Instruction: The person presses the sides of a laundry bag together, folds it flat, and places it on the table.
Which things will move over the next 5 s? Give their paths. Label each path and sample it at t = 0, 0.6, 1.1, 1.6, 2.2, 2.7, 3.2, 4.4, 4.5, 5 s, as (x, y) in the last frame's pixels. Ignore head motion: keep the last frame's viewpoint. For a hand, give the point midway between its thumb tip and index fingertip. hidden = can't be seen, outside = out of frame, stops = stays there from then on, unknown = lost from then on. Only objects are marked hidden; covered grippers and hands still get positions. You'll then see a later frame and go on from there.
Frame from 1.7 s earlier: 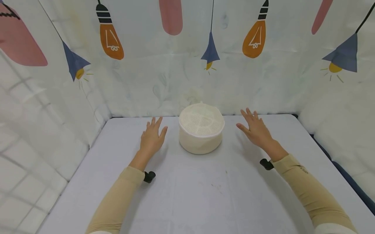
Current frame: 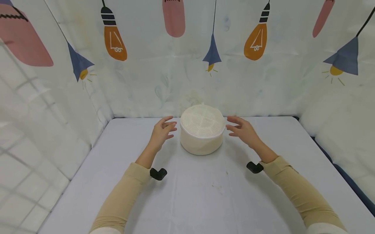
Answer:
left hand: (167, 120) (173, 120) (175, 121) (176, 120) (176, 121) (175, 123) (175, 124) (175, 126) stops
right hand: (222, 122) (218, 123) (217, 122) (217, 122) (217, 122) (215, 122) (214, 123) (213, 126) stops

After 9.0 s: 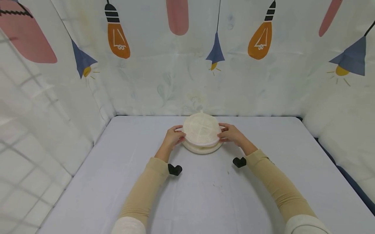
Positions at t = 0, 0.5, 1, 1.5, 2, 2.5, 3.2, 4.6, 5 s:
left hand: (178, 131) (179, 131) (179, 132) (179, 133) (180, 133) (179, 133) (179, 133) (191, 129) (191, 132)
right hand: (213, 130) (213, 131) (213, 131) (212, 132) (213, 132) (212, 132) (214, 130) (200, 129) (199, 131)

